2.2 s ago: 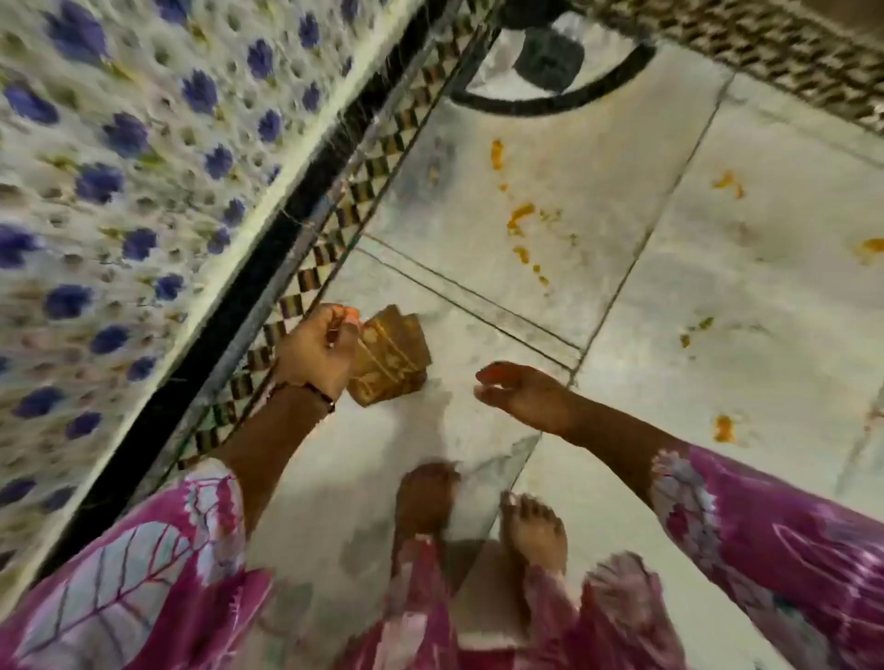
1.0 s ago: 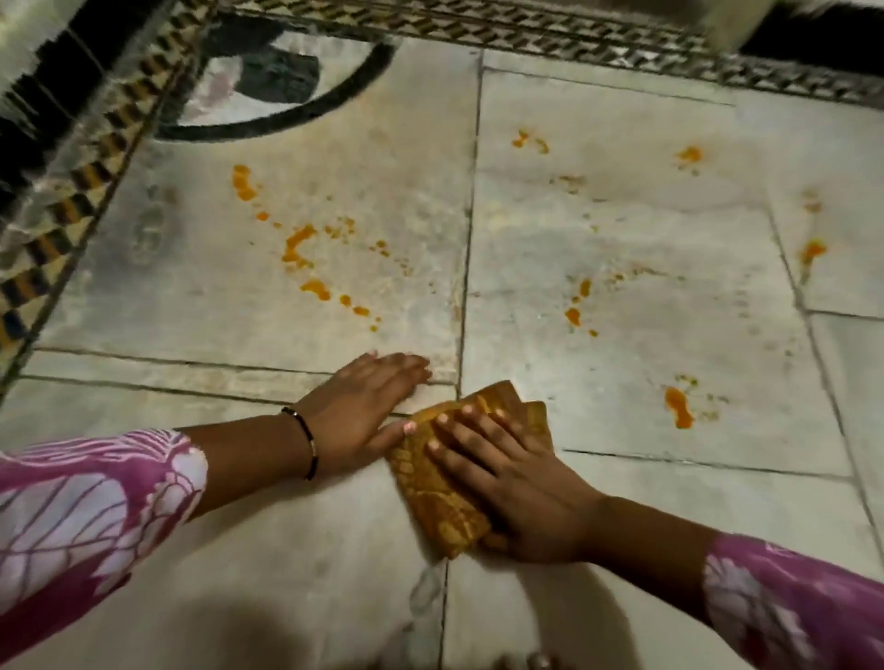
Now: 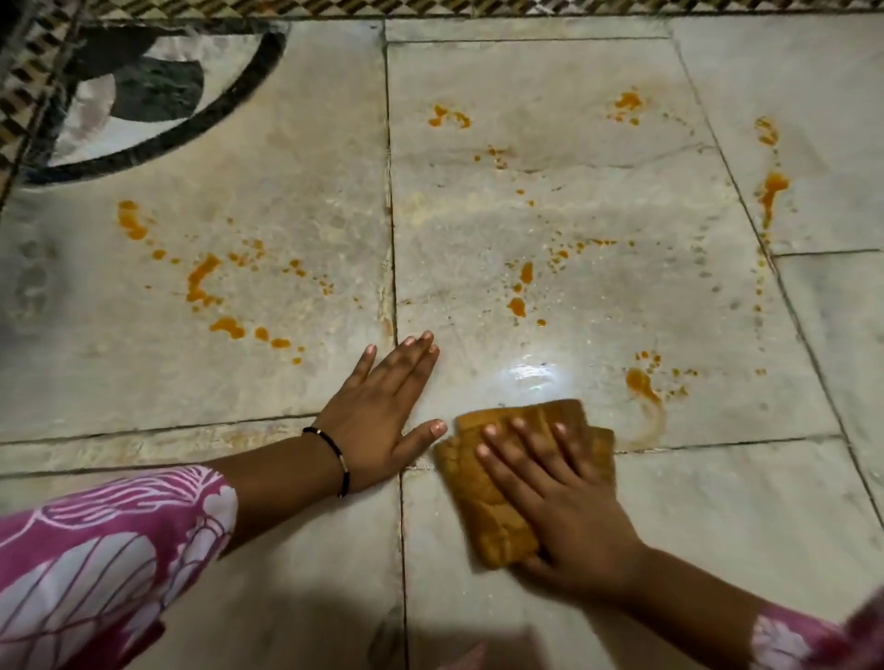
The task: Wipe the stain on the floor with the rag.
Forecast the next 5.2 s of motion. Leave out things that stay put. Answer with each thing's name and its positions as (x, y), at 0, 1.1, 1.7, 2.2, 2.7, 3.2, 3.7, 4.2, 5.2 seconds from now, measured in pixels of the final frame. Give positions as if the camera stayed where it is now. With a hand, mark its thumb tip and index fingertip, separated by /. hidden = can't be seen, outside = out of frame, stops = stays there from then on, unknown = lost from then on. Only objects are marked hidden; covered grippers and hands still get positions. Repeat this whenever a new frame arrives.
mustard-brown rag: (522, 477) (646, 455) (635, 426) (582, 394) (545, 342) (541, 291) (553, 288) (648, 327) (645, 437)
left hand: (444, 419)/(436, 341) (552, 437)/(518, 372) (502, 405)/(457, 331) (496, 410)/(453, 339) (496, 409)/(451, 338) (496, 407)/(444, 335) (497, 407)/(441, 334) (500, 407)/(439, 337) (531, 419)/(501, 342)
right hand: (494, 540)/(483, 438) (614, 498)/(615, 420) (610, 474)/(585, 402) (549, 433)/(525, 376) (516, 379)/(487, 330) (505, 328)/(484, 280) (511, 325)/(494, 275) (602, 355)/(592, 301) (603, 485)/(581, 412)

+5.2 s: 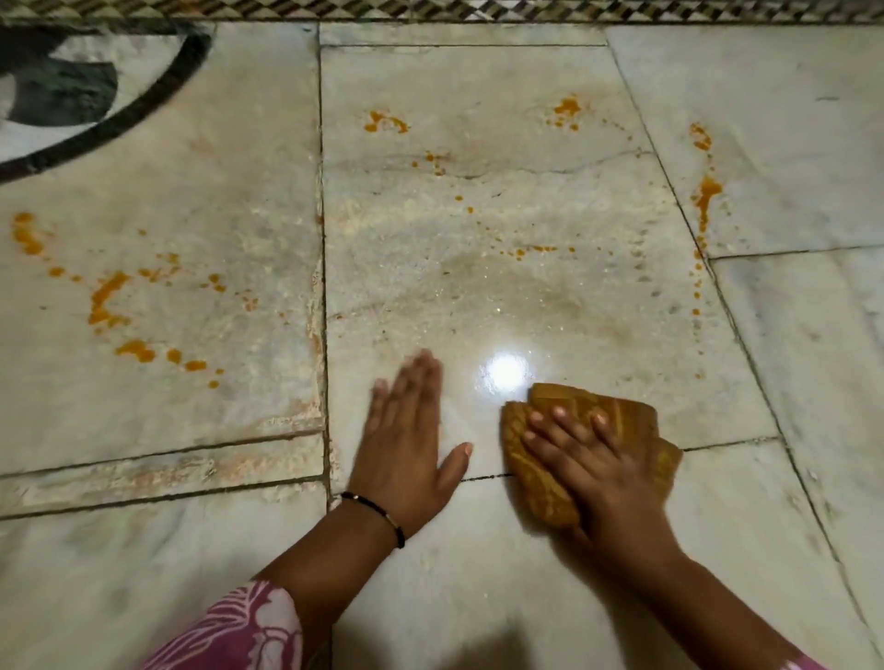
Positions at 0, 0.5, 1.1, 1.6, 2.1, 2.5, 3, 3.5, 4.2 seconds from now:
mustard-brown rag: (586, 450) (549, 353) (655, 368) (685, 318) (670, 310) (596, 331) (559, 326) (565, 352) (744, 385)
left hand: (469, 437)/(436, 357) (509, 444)/(479, 382) (509, 441)/(482, 373) (508, 441)/(480, 374) (509, 442)/(482, 374) (506, 444)/(476, 374) (507, 444)/(477, 376) (507, 444)/(476, 374) (531, 398)/(500, 325)
right hand: (545, 503)/(521, 427) (510, 391)/(499, 334) (599, 398)/(605, 326) (620, 326)/(638, 267) (621, 321)/(622, 261) (558, 366)/(538, 311) (522, 356)/(497, 310) (528, 385)/(510, 326) (710, 404)/(689, 345)

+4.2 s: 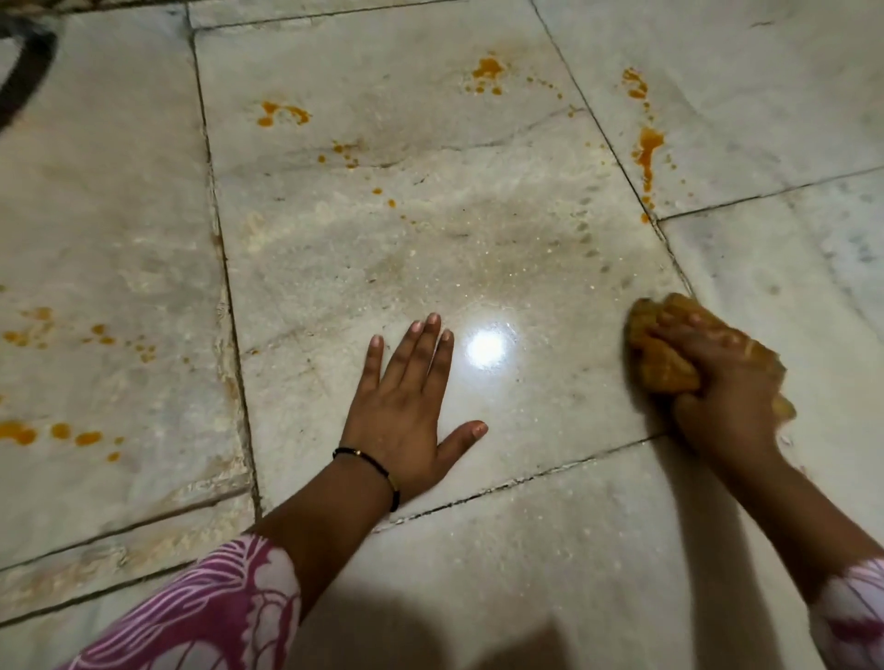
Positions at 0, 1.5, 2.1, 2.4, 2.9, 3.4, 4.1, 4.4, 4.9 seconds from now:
mustard-brown rag: (706, 359) (316, 481) (146, 534) (212, 366) (128, 363) (103, 360) (181, 359) (38, 443) (89, 511)
left hand: (481, 410)/(440, 330) outside/(12, 447) outside outside outside outside outside outside outside
right hand: (673, 385)/(645, 321) (327, 544)/(260, 555) (108, 609)/(50, 568) (212, 426)/(152, 372) (104, 425)/(68, 377) (91, 423)/(47, 376) (180, 422)/(121, 363) (1, 514)/outside (45, 601)/(1, 526)

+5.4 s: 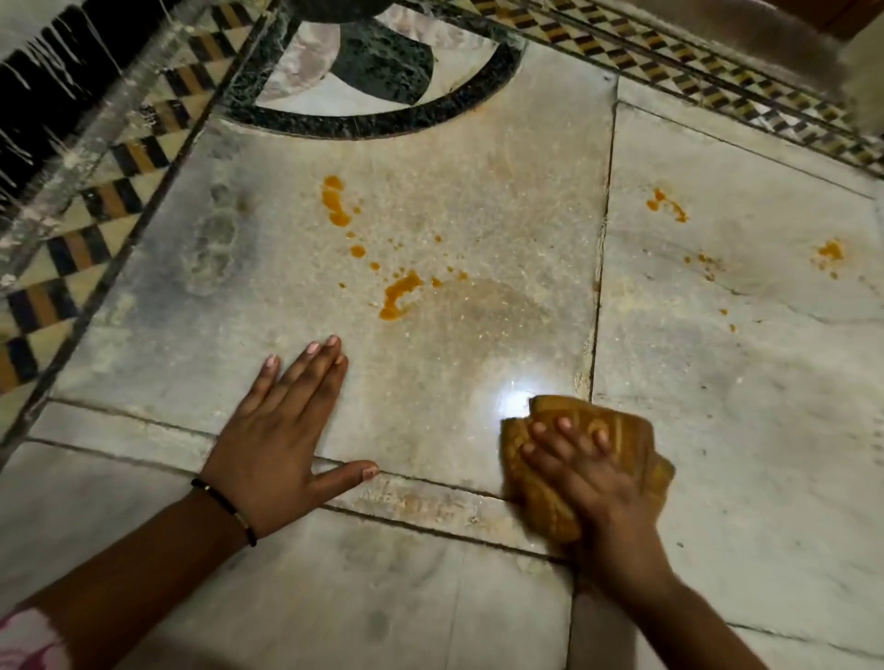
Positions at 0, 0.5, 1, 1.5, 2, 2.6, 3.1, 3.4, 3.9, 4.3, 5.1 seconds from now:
mustard-brown rag: (584, 464) (540, 448) (506, 428) (500, 389) (492, 321) (460, 247) (442, 249) (541, 367) (468, 394) (503, 294) (386, 285)
left hand: (376, 457)/(342, 363) (377, 454)/(342, 361) (378, 455)/(343, 361) (379, 453)/(342, 361) (381, 449)/(341, 359) (368, 411)/(305, 328) (369, 408)/(305, 327) (369, 408)/(305, 327) (368, 411)/(305, 328) (369, 407)/(307, 328) (220, 306)/(186, 265)
right hand: (543, 501)/(526, 436) (493, 486)/(476, 421) (461, 471)/(447, 397) (447, 435)/(439, 366) (442, 350)/(431, 296) (412, 270)/(399, 240) (397, 268)/(384, 252) (494, 409)/(481, 363) (417, 439)/(400, 387) (450, 304)/(441, 280) (322, 309)/(315, 275)

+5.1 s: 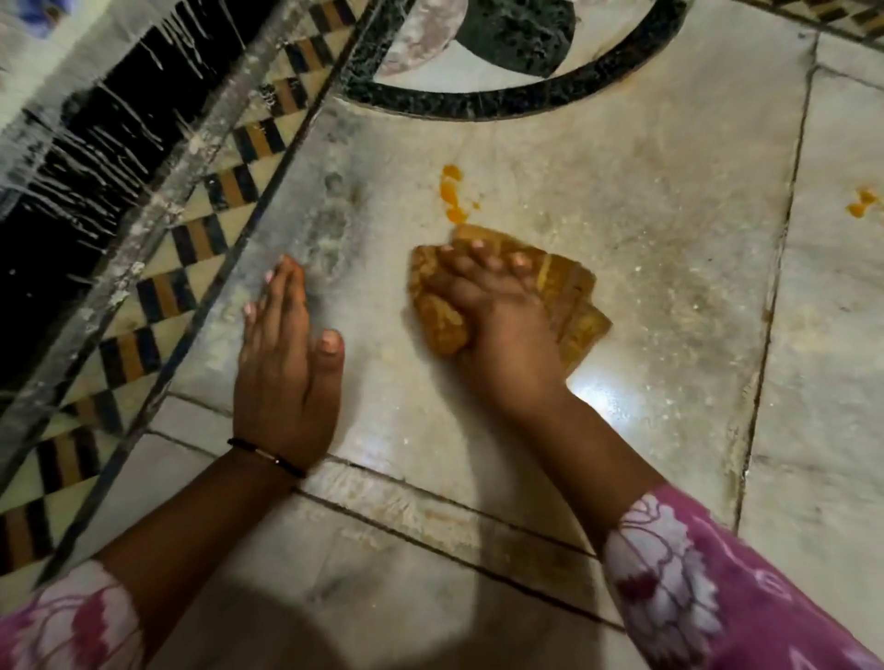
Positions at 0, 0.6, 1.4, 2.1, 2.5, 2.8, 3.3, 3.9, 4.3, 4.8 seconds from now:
mustard-brown rag: (506, 297) (531, 172) (509, 290) (600, 371) (513, 313) (569, 177) (590, 168) (567, 170) (646, 237) (722, 361)
left hand: (336, 320)/(299, 264) (370, 324)/(324, 268) (371, 322)/(324, 265) (380, 329)/(321, 268) (429, 304)/(367, 226) (444, 293)/(384, 218) (454, 298)/(385, 221) (446, 289)/(388, 221) (437, 288)/(387, 221) (428, 284)/(385, 221)
right hand: (432, 320)/(427, 280) (479, 166)/(456, 152) (449, 333)/(431, 294) (540, 410)/(517, 361) (462, 350)/(440, 316) (506, 173)/(498, 156) (530, 161)/(526, 147) (505, 169)/(499, 156) (589, 256)/(579, 220) (657, 386)/(644, 320)

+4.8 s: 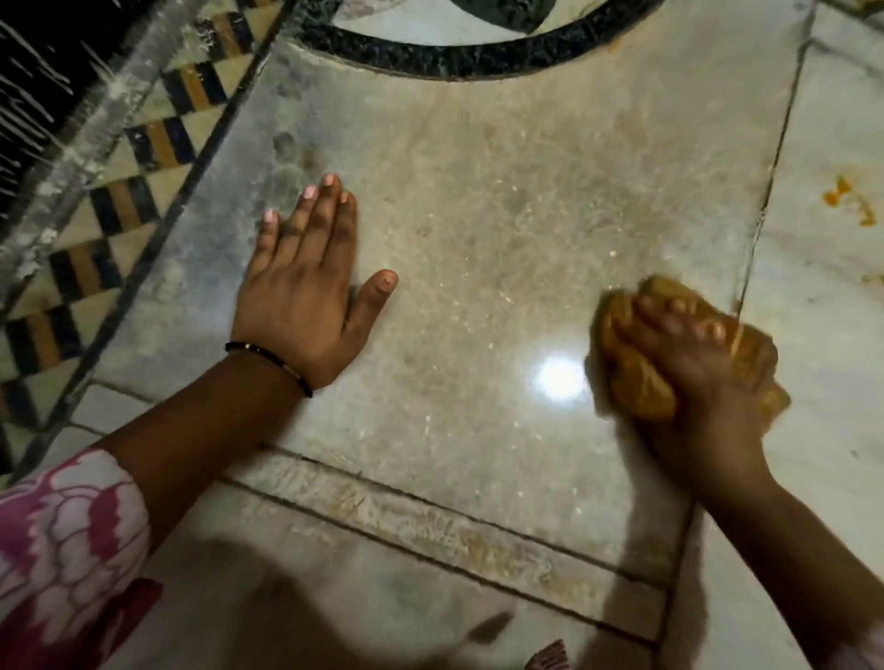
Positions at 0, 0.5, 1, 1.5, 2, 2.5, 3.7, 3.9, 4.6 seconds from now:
mustard-brown rag: (689, 355) (712, 485) outside (878, 512) outside outside outside (856, 353) outside
left hand: (387, 266)/(341, 191) (398, 276)/(347, 193) (644, 500)/(664, 383) (883, 432)/(815, 325) (843, 433)/(780, 348) (847, 430)/(789, 347) (820, 368)/(780, 279) (824, 368)/(781, 279) (818, 365)/(782, 277)
right hand: (623, 378)/(615, 310) (676, 523)/(628, 477) outside (814, 521)/(847, 420) outside outside outside (829, 367)/(821, 292) outside/(847, 253)

